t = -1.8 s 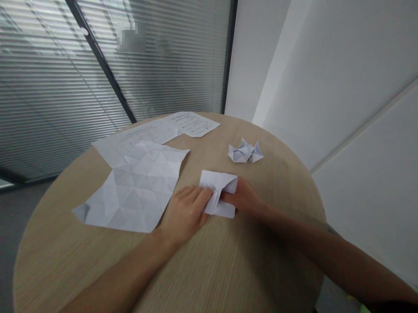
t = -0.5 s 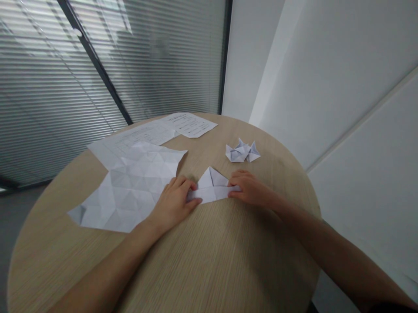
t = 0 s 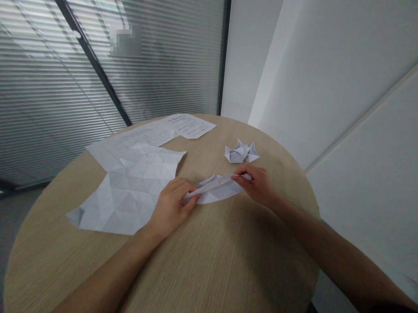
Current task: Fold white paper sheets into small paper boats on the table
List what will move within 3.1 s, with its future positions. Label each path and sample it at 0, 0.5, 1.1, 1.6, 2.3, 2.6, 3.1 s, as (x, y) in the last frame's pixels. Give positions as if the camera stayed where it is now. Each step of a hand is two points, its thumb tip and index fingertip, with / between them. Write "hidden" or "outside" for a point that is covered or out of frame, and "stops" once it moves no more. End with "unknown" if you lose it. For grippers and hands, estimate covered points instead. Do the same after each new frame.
white origami paper sheet: (217, 189) (212, 180) (204, 182) (196, 182) (195, 179) (199, 177) (195, 171)
left hand: (198, 194)/(199, 195) (197, 215)/(201, 180) (186, 180)/(180, 175) (181, 176)/(174, 171) (166, 200)/(193, 177) (210, 196)/(199, 184) (186, 195)/(185, 184)
right hand: (232, 175)/(235, 178) (236, 167)/(244, 168) (235, 169)/(238, 162) (227, 193)/(221, 181) (228, 181)/(229, 183) (227, 184)/(227, 188) (224, 184)/(223, 180)

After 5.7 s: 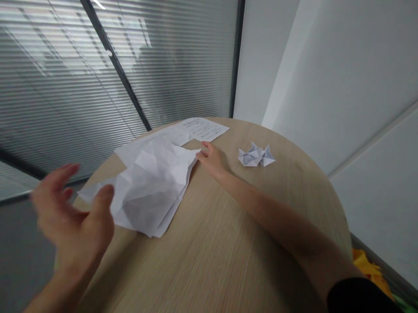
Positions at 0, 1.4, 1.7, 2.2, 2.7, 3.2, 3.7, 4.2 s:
white paper boat sheet: (249, 159) (225, 191) (224, 198) (224, 193) (229, 192) (225, 187) (222, 188) (223, 191)
right hand: (196, 155)/(198, 143) (238, 188)/(234, 190) (230, 195)/(226, 189) (231, 202)/(217, 186) (230, 197)/(221, 181) (234, 190)/(225, 187) (232, 192)/(230, 188) (230, 198)/(234, 187)

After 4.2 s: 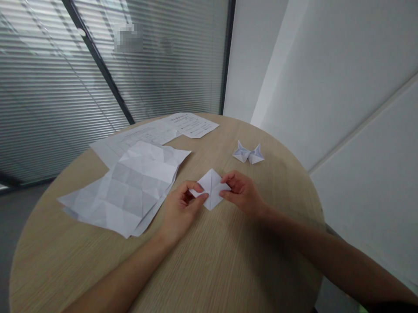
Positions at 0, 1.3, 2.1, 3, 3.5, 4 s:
white paper boat sheet: (212, 189) (218, 192) (210, 193) (211, 192) (212, 192) (215, 202)
left hand: (205, 194)/(201, 193) (216, 201)/(210, 185) (197, 201)/(203, 201) (199, 201)/(199, 191) (199, 202)/(202, 204) (208, 211)/(207, 209)
right hand: (218, 195)/(223, 185) (214, 196)/(214, 196) (225, 195)/(216, 193) (227, 195)/(220, 185) (227, 196)/(225, 191) (224, 204)/(226, 199)

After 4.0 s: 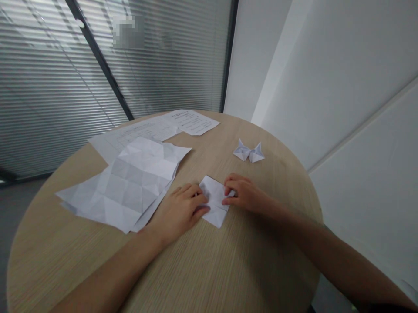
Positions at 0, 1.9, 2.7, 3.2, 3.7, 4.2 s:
white paper boat sheet: (215, 200) (218, 187) (212, 183) (215, 184) (214, 181) (211, 180)
left hand: (208, 208)/(207, 206) (214, 205)/(218, 193) (193, 197)/(197, 197) (198, 193)/(203, 185) (202, 194)/(196, 200) (198, 192)/(200, 188)
right hand: (224, 202)/(225, 197) (220, 193)/(218, 193) (226, 192)/(221, 189) (232, 195)/(225, 185) (234, 192)/(237, 193) (230, 187)/(228, 189)

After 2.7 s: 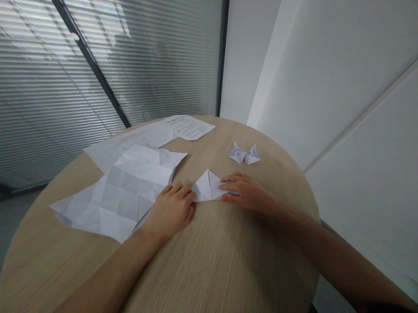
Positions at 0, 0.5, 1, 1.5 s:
left hand: (190, 203)/(194, 202) (195, 198)/(200, 189) (198, 199)/(193, 205) (195, 197)/(198, 192)
right hand: (223, 196)/(219, 192) (230, 198)/(222, 188) (231, 195)/(234, 196) (227, 190)/(225, 192)

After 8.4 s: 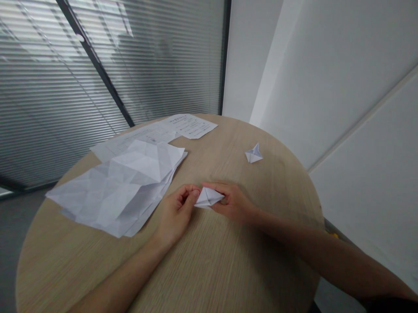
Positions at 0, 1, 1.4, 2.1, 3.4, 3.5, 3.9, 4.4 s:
white paper boat: (208, 197) (203, 194) (203, 190) (205, 196) (212, 198) (211, 199) (207, 195) (208, 195)
left hand: (198, 191)/(200, 196) (195, 197)/(196, 193) (200, 199)/(194, 195) (202, 200)/(196, 192) (207, 208)/(204, 195) (198, 202)/(203, 199) (191, 201)/(201, 200) (198, 203)/(200, 196)
right hand: (210, 206)/(198, 186) (212, 199)/(214, 197) (212, 197)/(212, 192) (214, 198)/(218, 190) (211, 198)/(213, 198) (214, 199)/(216, 196) (224, 195)/(214, 195) (224, 198)/(216, 190)

